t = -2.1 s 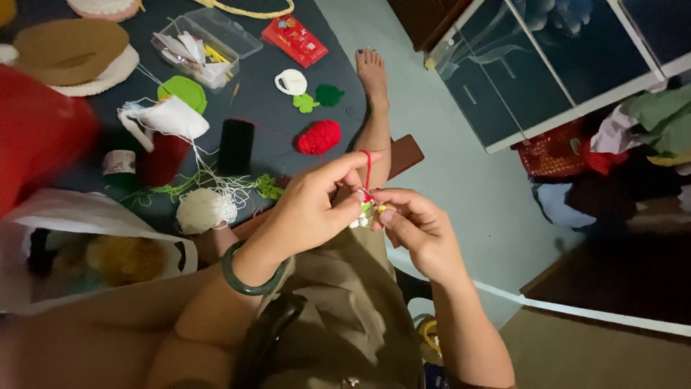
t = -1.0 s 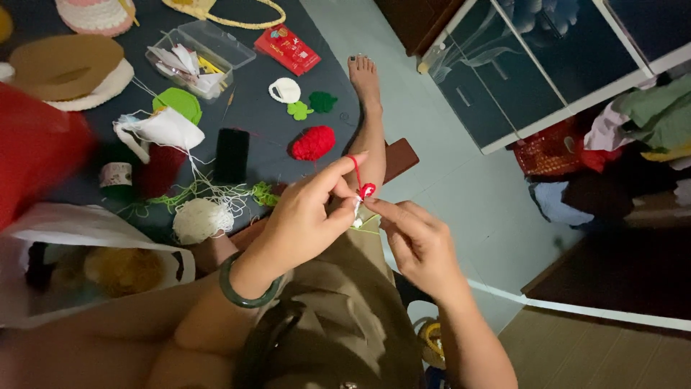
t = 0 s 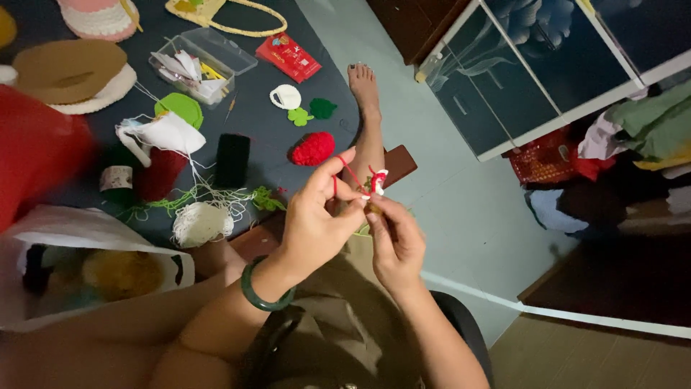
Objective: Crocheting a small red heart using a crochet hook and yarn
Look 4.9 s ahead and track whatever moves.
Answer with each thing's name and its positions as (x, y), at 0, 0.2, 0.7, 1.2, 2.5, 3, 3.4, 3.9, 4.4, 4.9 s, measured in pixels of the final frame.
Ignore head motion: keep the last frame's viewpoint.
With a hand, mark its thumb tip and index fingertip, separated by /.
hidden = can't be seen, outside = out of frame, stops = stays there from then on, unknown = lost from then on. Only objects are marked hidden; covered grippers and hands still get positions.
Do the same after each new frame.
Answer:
yellow-handled crochet hook: hidden hidden (378, 218) (384, 220) (392, 219) (390, 231) (388, 229) hidden hidden hidden
small red, white and green crochet piece: (374, 187) (369, 188) (372, 197) (367, 223) (367, 218) (368, 238) (366, 232) (368, 222) (370, 217) (373, 206)
left hand: (361, 206)/(354, 155) (357, 208)/(355, 156) (357, 204)/(370, 165) (375, 215)/(381, 180) (364, 208)/(373, 192) (372, 226)/(387, 197) (361, 215)/(381, 205) (362, 217)/(377, 212) (365, 216)/(373, 211) (365, 206)/(376, 206)
right hand: (374, 213)/(374, 199) (377, 214)/(370, 198) (385, 224)/(375, 197) (389, 226)/(379, 198) (394, 223)/(420, 196) (398, 236)/(383, 210) (395, 235)/(381, 211) (396, 234)/(378, 213) (397, 236)/(376, 213) (394, 233)/(373, 210)

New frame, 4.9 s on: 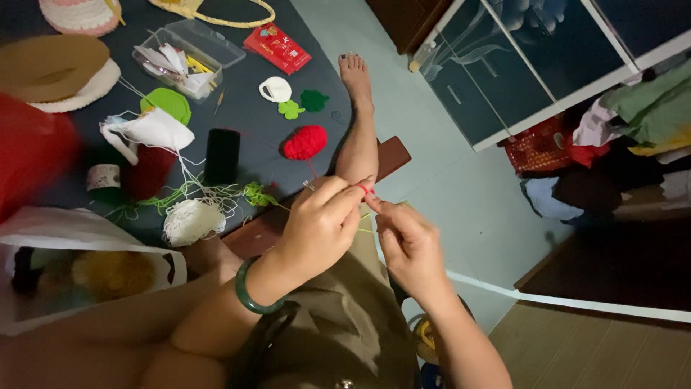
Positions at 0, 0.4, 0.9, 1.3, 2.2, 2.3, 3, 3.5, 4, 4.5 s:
small red, white and green crochet piece: (366, 196) (370, 198) (366, 204) (360, 201) (358, 212) (356, 216) (373, 203) (369, 198) (363, 201) (364, 223)
left hand: (358, 195)/(369, 195) (363, 194)/(372, 191) (359, 206)/(366, 185) (353, 200)/(364, 194) (368, 215)/(366, 194) (372, 209)/(373, 190) (379, 205)/(378, 168) (367, 195)/(373, 190) (362, 199)/(374, 183) (366, 214)/(371, 206)
right hand: (388, 223)/(366, 199) (382, 214)/(372, 195) (377, 218)/(371, 195) (384, 218)/(367, 196) (385, 217)/(373, 193) (384, 217)/(371, 193) (385, 216)/(406, 189) (389, 210)/(416, 187) (391, 223)/(405, 189) (395, 225)/(388, 202)

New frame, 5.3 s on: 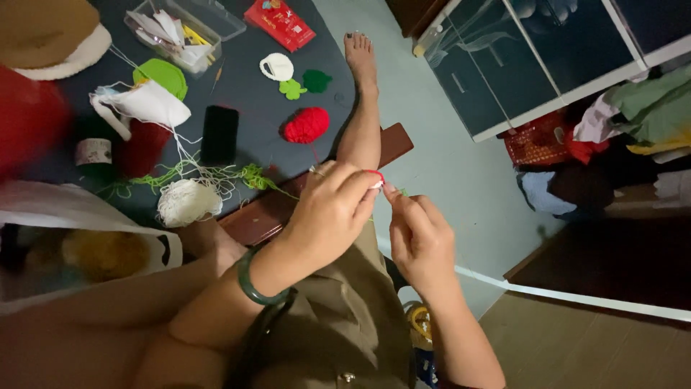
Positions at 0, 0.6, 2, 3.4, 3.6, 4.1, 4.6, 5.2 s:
small red, white and green crochet piece: (377, 185) (380, 189) (367, 199) (364, 191) (378, 195) (377, 203) (375, 198) (375, 196)
left hand: (376, 185)/(381, 178) (384, 190)/(388, 175) (380, 204)/(387, 182) (376, 194)/(387, 181) (382, 204)/(392, 190) (372, 206)/(378, 203) (372, 202)/(375, 200) (372, 201)/(375, 197)
right hand: (402, 207)/(382, 189) (402, 205)/(392, 182) (395, 213)/(387, 186) (402, 221)/(398, 183) (408, 215)/(402, 182) (404, 223)/(393, 201) (409, 223)/(387, 200) (410, 223)/(387, 196)

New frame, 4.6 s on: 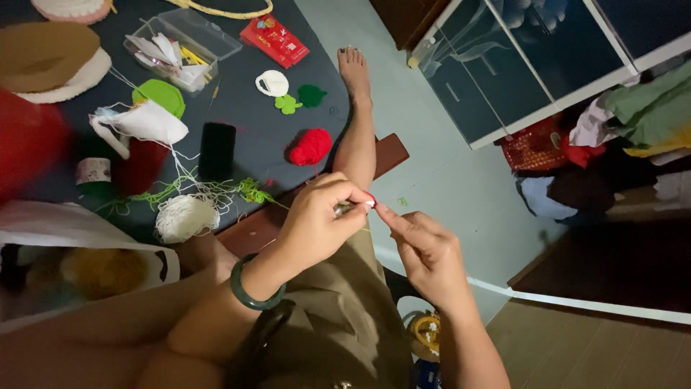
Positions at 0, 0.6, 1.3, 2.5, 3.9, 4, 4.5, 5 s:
left hand: (364, 210)/(367, 207) (365, 208)/(367, 204) (366, 206)/(371, 202) (366, 212)/(373, 202) (378, 202)/(375, 186) (375, 202)/(376, 188) (365, 195)/(375, 196) (364, 198)/(370, 200)
right hand: (402, 229)/(379, 207) (403, 229)/(379, 203) (397, 227)/(380, 202) (396, 245)/(380, 207) (384, 219)/(382, 197) (390, 220)/(385, 197) (396, 224)/(383, 195) (393, 230)/(376, 200)

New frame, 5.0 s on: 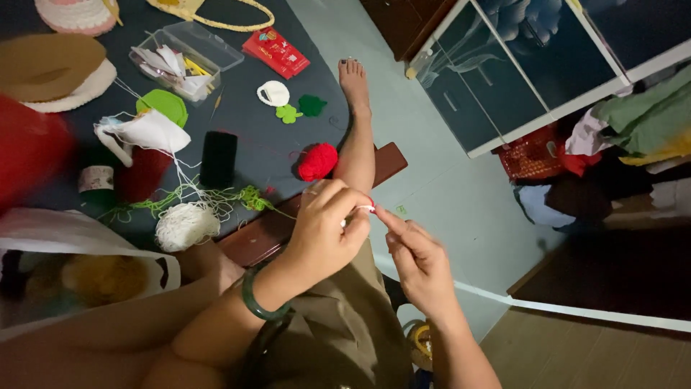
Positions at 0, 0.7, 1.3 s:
yellow-handled crochet hook: hidden (401, 235) (376, 218)
small red, white and green crochet piece: (367, 210) (364, 229) hidden
left hand: (365, 206)/(371, 208) (350, 216)/(360, 191) (369, 217)/(386, 203)
right hand: (394, 237)/(377, 208) (405, 243)/(391, 215) (384, 224)/(379, 207)

